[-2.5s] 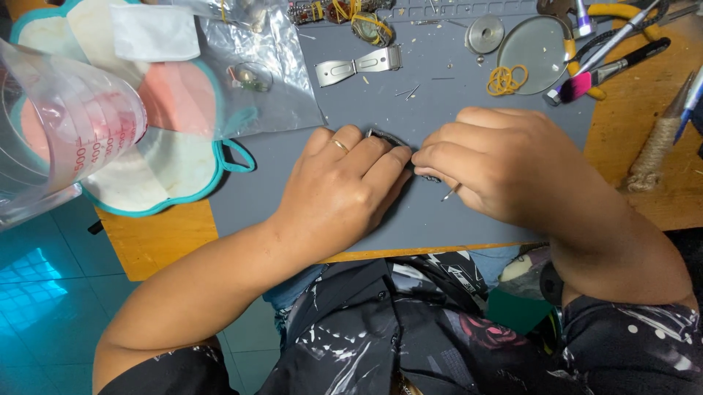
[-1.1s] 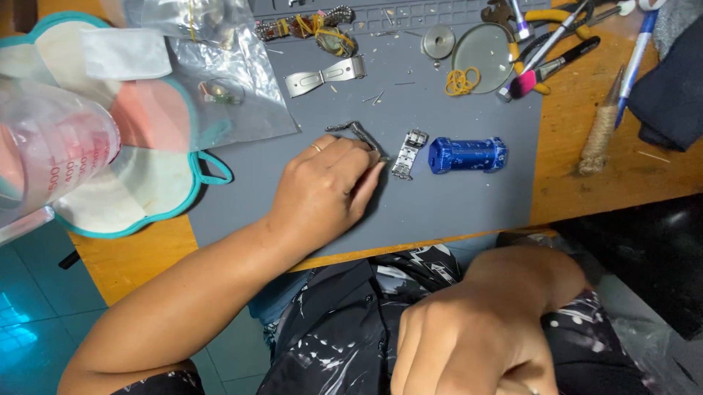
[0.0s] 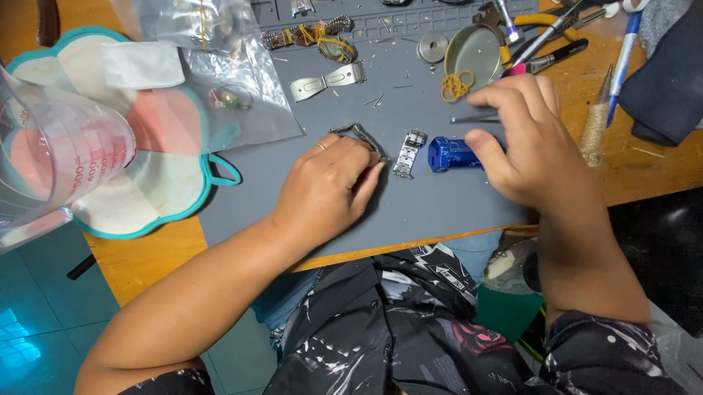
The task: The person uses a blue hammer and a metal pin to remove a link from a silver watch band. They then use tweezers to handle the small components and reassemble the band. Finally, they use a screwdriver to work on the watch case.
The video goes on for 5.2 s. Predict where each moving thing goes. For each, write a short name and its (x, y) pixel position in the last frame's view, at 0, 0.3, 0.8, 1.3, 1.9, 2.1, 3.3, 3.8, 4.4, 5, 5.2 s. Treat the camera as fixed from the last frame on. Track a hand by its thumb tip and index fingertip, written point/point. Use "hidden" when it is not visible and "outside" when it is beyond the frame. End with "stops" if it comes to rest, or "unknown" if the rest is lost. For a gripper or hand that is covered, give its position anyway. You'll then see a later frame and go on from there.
blue hexagonal hammer tool: (461, 154) (462, 155) (433, 159) (419, 165) (414, 165) (442, 173) (434, 167) (421, 172) (422, 172) (434, 174) (430, 170)
metal tweezers: (478, 118) (498, 96) stops
right hand: (468, 133)/(473, 101) (445, 177)/(458, 138) (422, 174)/(435, 136) (404, 191)/(413, 137) (417, 199)/(426, 139) (431, 208)/(444, 141) (426, 203)/(439, 138) (415, 206)/(424, 146) (420, 207)/(427, 146) (428, 210)/(439, 145) (426, 205)/(434, 142)

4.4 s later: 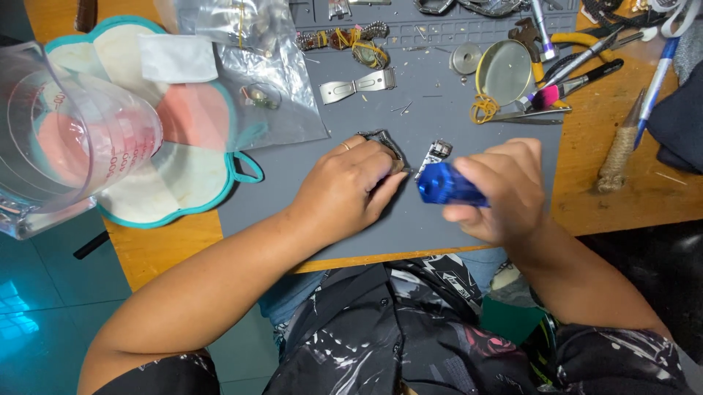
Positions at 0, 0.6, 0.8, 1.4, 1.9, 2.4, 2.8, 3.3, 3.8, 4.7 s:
blue hexagonal hammer tool: (450, 185) (462, 189) (458, 184) (447, 177) (453, 163) (487, 137) (485, 136) (472, 142) (469, 145) (438, 189)
small metal pin punch: (409, 170) (408, 170) (408, 170) (406, 171) (406, 174) (390, 146) (376, 122) (404, 175) (407, 183) hidden
left hand: (403, 171)/(391, 179) (401, 170)/(392, 177) (401, 171)/(391, 175) (402, 174)/(391, 175) (398, 173)/(388, 173) (386, 148)/(380, 151) (380, 141)/(377, 148) (396, 179)/(392, 170) (408, 189)/(392, 171) (402, 182)/(383, 185)
right hand: (446, 221)/(456, 161) (453, 224)/(468, 160) (451, 219)/(464, 156) (441, 212)/(452, 150) (446, 195)/(458, 137) (482, 160)/(497, 113) (478, 160)/(492, 113) (469, 166)/(480, 120) (463, 168)/(475, 123) (426, 217)/(447, 155)

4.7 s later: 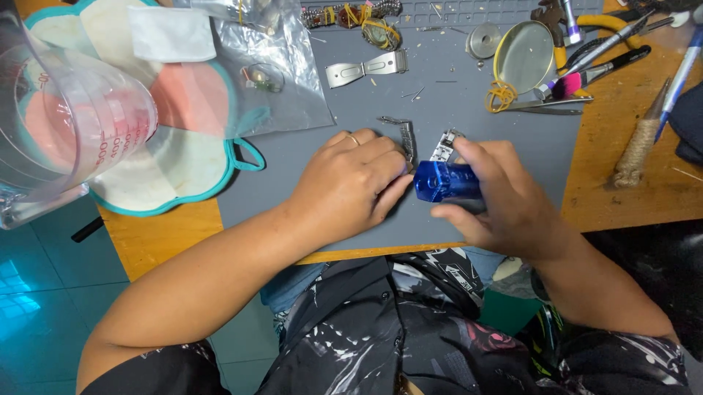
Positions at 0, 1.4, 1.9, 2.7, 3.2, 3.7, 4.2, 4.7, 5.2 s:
blue hexagonal hammer tool: (449, 182) (473, 203) (446, 185) (478, 215) (475, 220) (476, 215) (476, 211) (470, 207) (463, 202)
right hand: (434, 211)/(460, 146) (452, 204)/(480, 166) (448, 183)/(454, 158) (455, 223)/(480, 184) (444, 225)/(471, 188) (448, 216)/(474, 185) (452, 211)/(479, 178) (458, 207)/(470, 179) (459, 199)/(472, 168)

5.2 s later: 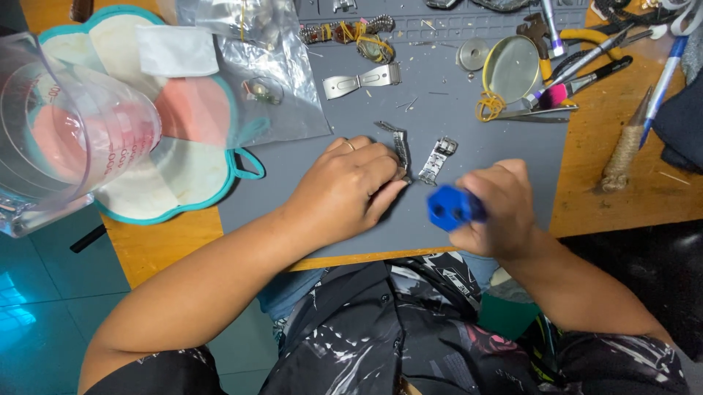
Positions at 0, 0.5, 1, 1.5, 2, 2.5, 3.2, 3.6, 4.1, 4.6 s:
blue hexagonal hammer tool: (456, 207) (447, 199) (440, 191) (435, 187) (440, 191) (447, 197) (439, 194) (436, 185) stops
right hand: (453, 205)/(464, 176) (452, 199)/(456, 171) (442, 189)/(447, 163) (441, 185)/(439, 160) (444, 192)/(450, 166) (454, 197)/(457, 169) (451, 192)/(452, 171) (442, 181)/(441, 167) (447, 176)/(438, 167) (443, 178)/(434, 175)

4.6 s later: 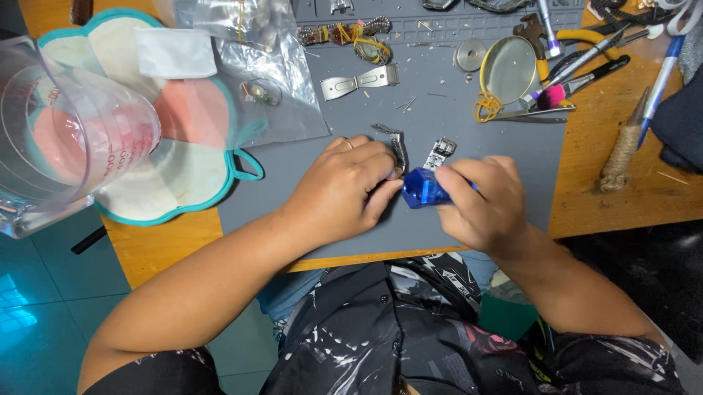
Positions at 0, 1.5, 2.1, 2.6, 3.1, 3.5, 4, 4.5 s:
blue hexagonal hammer tool: (433, 188) (432, 189) (438, 191) (491, 175) (513, 162) (533, 143) stops
silver watch with metal band: (397, 153) (396, 152) (396, 153) (391, 153) (371, 154) (384, 167) (372, 171) (372, 167)
small metal pin punch: hidden hidden hidden hidden (360, 115) (385, 142) (400, 166) (398, 163)
left hand: (400, 181)/(384, 187) (399, 180)/(382, 185) (399, 181)/(385, 187) (400, 175)/(386, 179) (369, 129)/(362, 140) (392, 160)/(382, 164) (401, 179)/(382, 151) (393, 175)/(389, 149)
right hand: (440, 177)/(431, 175) (441, 179)/(431, 171) (444, 181)/(438, 174) (484, 170)/(511, 146) (504, 171)/(521, 139) (490, 172)/(504, 126) (402, 159)/(399, 153) (398, 162)/(398, 160)

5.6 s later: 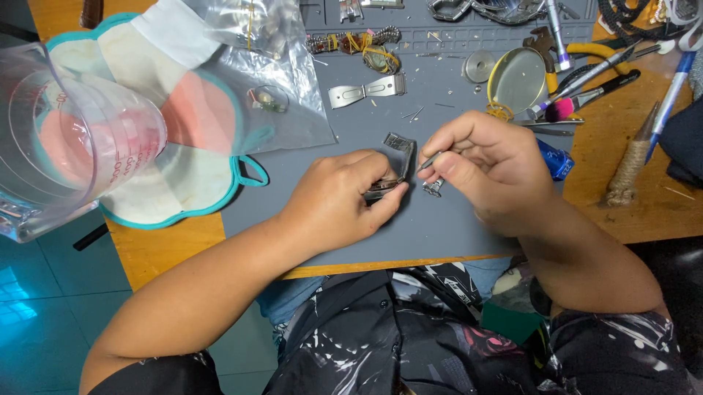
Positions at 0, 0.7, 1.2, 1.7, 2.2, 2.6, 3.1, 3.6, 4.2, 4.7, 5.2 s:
silver watch with metal band: (395, 176) (406, 173) (400, 188) (400, 188) (400, 188) (400, 188) (400, 188) (407, 180) (399, 206) (396, 193) (389, 177)
small metal pin punch: (429, 161) (451, 135) stops
metal tweezers: (549, 126) (549, 126) (549, 126) (549, 126) (549, 126) (549, 126) (550, 127) (549, 132) (578, 144) (564, 171) (519, 106)
left hand: (400, 188)/(375, 190) (411, 202)/(383, 190) unknown
right hand: (438, 159)/(430, 152) (454, 124)/(449, 126) (629, 74)/(637, 48) (682, 145)/(696, 118) (627, 177)/(630, 146) (573, 143)/(565, 123) (545, 138)/(547, 119) (566, 139)/(564, 129) (618, 154)/(609, 147) (603, 199)/(557, 179) (471, 140)/(486, 97)

